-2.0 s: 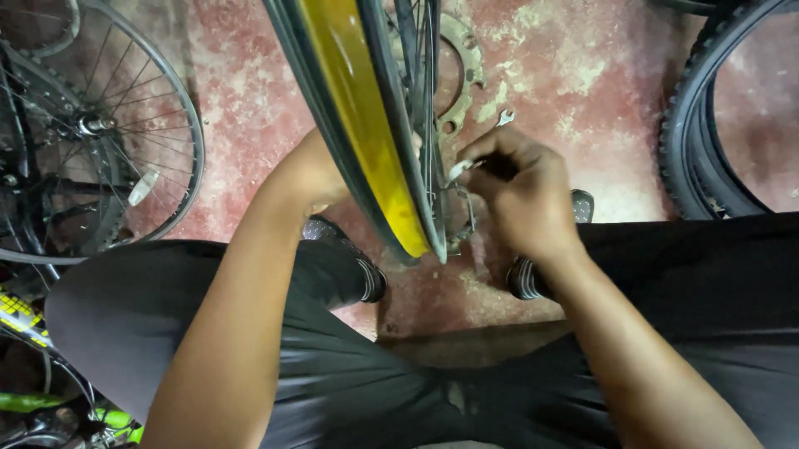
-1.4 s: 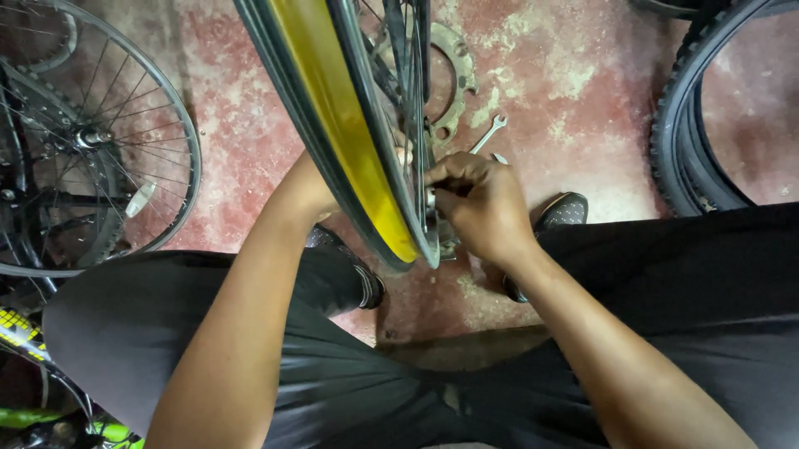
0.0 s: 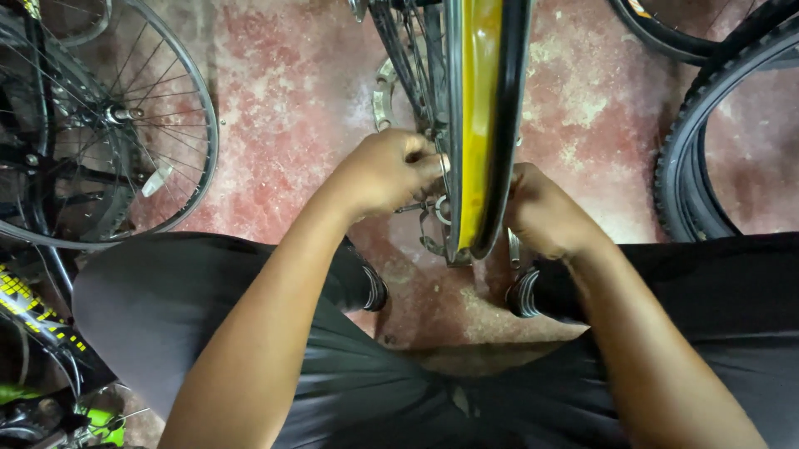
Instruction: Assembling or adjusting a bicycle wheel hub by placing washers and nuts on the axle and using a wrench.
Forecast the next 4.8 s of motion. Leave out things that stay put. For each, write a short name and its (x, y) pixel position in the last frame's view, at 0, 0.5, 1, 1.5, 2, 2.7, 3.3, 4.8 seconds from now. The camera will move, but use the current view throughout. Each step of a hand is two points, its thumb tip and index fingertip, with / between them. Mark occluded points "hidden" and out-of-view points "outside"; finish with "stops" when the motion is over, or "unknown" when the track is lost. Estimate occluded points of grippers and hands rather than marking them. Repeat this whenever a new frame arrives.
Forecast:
bicycle wheel with yellow rim tape: (474, 112) (487, 113) (468, 119) (415, 106) (420, 106) (422, 104) (436, 107) (478, 85)
small round silver spoke wrench: (443, 208) (460, 194) (477, 180) (492, 167) hidden hidden hidden hidden
metal wheel truing stand: (437, 193) (437, 193) (437, 193) (437, 193) (437, 193) (476, 196) (477, 200) (479, 220)
left hand: (441, 158)/(432, 172) (454, 179)/(455, 183) (439, 163)/(449, 161) (423, 123)/(427, 147) (418, 114)/(422, 124) (428, 122)/(432, 139) (365, 72)/(386, 97) (423, 92)/(423, 96)
right hand: (470, 215)/(477, 211) (457, 214)/(461, 206) (461, 200)/(466, 192) (499, 165)/(487, 159) (506, 175)/(506, 160) (496, 202)/(505, 205) (493, 172)/(510, 185) (540, 165)/(554, 158)

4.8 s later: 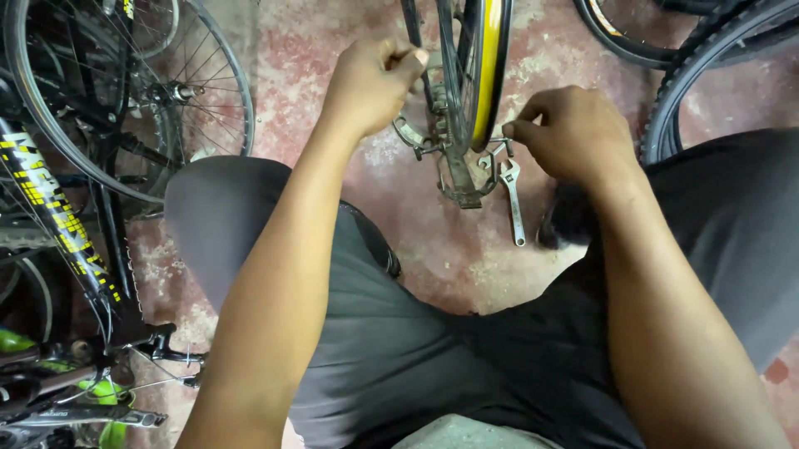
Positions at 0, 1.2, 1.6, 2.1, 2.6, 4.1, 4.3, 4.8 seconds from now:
bicycle wheel with yellow rim tape: (481, 56) (481, 56) (481, 56) (481, 56) (481, 56) (457, 60) (446, 61) (442, 85)
metal wheel truing stand: (454, 150) (443, 154) (454, 153) (449, 156) (453, 171) (434, 132) stops
left hand: (416, 58)/(417, 67) (431, 164)/(430, 166) (446, 166)/(442, 168) (447, 168)/(444, 171) (446, 182)/(443, 187) (423, 145)/(421, 155) (428, 147)/(436, 166) (430, 161)/(431, 151)
right hand: (512, 129)/(526, 128) (492, 169)/(503, 172) (498, 184)/(506, 181) (476, 181)/(480, 183) (479, 194)/(483, 197) (493, 155)/(487, 157) (474, 128)/(464, 130) (472, 153)/(463, 151)

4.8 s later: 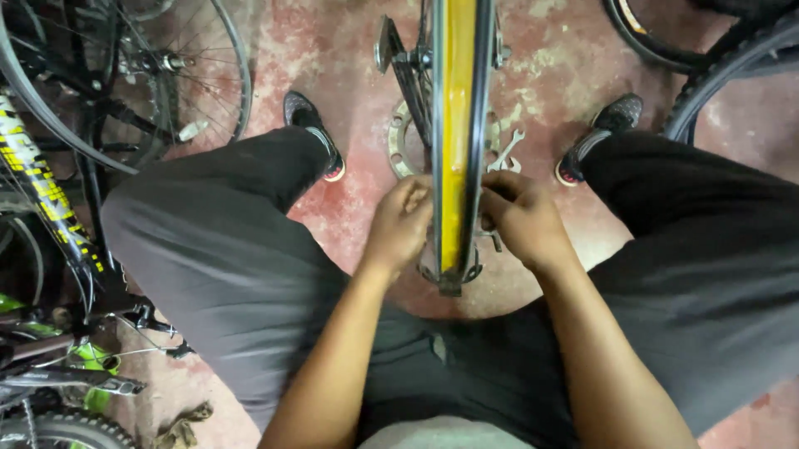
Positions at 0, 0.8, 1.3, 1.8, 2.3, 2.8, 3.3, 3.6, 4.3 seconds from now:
bicycle wheel with yellow rim tape: (459, 125) (439, 150) (444, 153) (442, 148) (453, 148) (441, 148) stops
metal wheel truing stand: (449, 233) (449, 233) (471, 233) (468, 234) (473, 242) (470, 234) stops
left hand: (437, 196)/(439, 181) (422, 180)/(433, 194) (430, 174)/(428, 182) (445, 188)/(451, 179) (444, 181)/(449, 189) (445, 186)/(446, 179) (421, 173)/(424, 171) (416, 157)/(424, 176) (420, 157)/(427, 176)
right hand: (482, 192)/(473, 185) (483, 195)/(476, 193) (481, 238)/(481, 232) (482, 233)/(484, 236) (481, 231)/(486, 235) (472, 230)/(472, 219) (490, 198)/(493, 195) (487, 199)/(488, 195) (485, 197)/(485, 198)

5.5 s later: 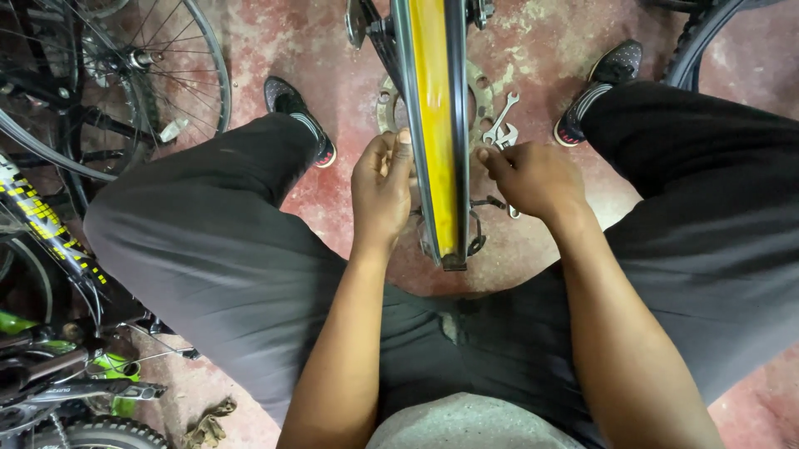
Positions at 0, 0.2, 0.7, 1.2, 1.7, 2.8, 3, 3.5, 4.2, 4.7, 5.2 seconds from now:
bicycle wheel with yellow rim tape: (433, 118) (436, 118) (436, 117) (436, 116) (440, 113) (440, 105) (435, 107) (431, 107) (436, 106) (428, 105) (429, 103)
small round silver spoke wrench: hidden hidden hidden hidden (484, 198) (485, 218) (483, 218) (484, 210) (486, 215) (482, 214) (479, 217)
metal wheel truing stand: (471, 207) (471, 207) (472, 205) (476, 239) stops
left hand: (406, 137)/(410, 158) (406, 136)/(414, 156) (407, 137)/(413, 157) (406, 141)/(421, 165) (429, 151)/(457, 177) (458, 171)/(471, 186) (458, 176)/(469, 190) (449, 175)/(455, 188) (450, 173)/(456, 188) stops
right hand: (490, 159)/(498, 181) (496, 178)/(507, 179) (506, 201)/(513, 174) (494, 171)/(506, 162) (485, 124)/(465, 178) (514, 121)/(472, 206) (515, 123)/(466, 203) (523, 125)/(465, 194) (515, 123)/(466, 204) (507, 124)/(458, 210) (511, 124)/(465, 201)

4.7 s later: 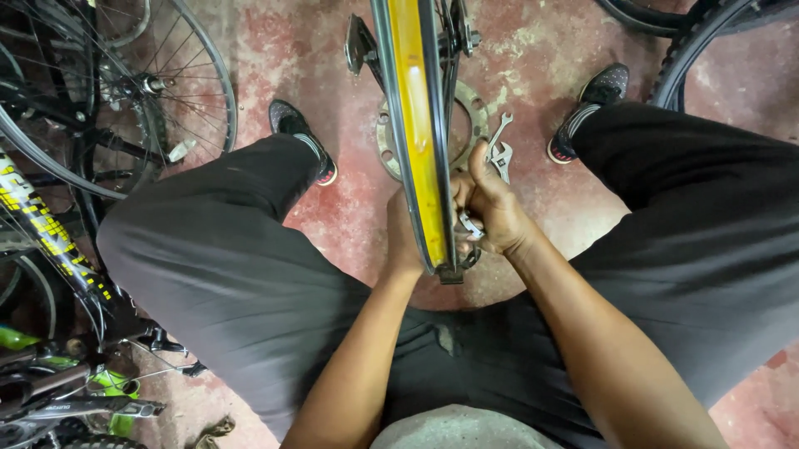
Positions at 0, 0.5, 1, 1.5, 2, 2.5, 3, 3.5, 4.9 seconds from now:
small round silver spoke wrench: (471, 226) (470, 229) (470, 227) (473, 229) (469, 222) (481, 189) (475, 192) (476, 201) hidden
metal wheel truing stand: (464, 249) (464, 249) (464, 249) (464, 249) (464, 249) (464, 249) (464, 249) (464, 249) (465, 224)
left hand: (441, 191)/(449, 208) (442, 189)/(449, 207) (442, 181)/(447, 198) (440, 184)/(447, 192) (440, 185)/(446, 186) (426, 173)/(415, 162) (411, 185)/(411, 176) (406, 170)/(412, 177) (393, 159)/(413, 181)
right hand: (491, 140)/(449, 223) (497, 140)/(457, 214) (491, 144)/(447, 223) (492, 146)/(448, 223) (465, 158)/(456, 205) (481, 181)/(479, 175) (477, 180)/(471, 176) (473, 180)/(469, 187) (488, 212)/(499, 197)

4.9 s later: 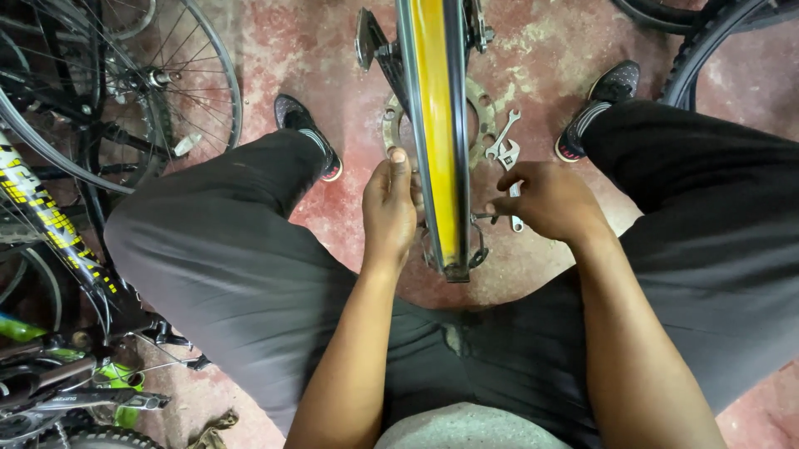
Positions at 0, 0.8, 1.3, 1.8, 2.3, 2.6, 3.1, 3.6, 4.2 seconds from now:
bicycle wheel with yellow rim tape: (436, 125) (428, 125) (418, 129) (419, 128) (423, 130) (422, 130) (425, 130) (422, 130) (430, 132)
left hand: (399, 153)/(419, 174) (392, 153)/(413, 164) (443, 201)/(426, 193) (415, 174)/(422, 180) (418, 171)/(422, 180) (414, 168)/(419, 182) (413, 166)/(420, 185) (412, 166)/(421, 184) (421, 163)/(416, 169)
right hand: (494, 207)/(505, 192) (493, 183)/(508, 180) (494, 182)/(506, 181) (494, 189)/(505, 188) stops

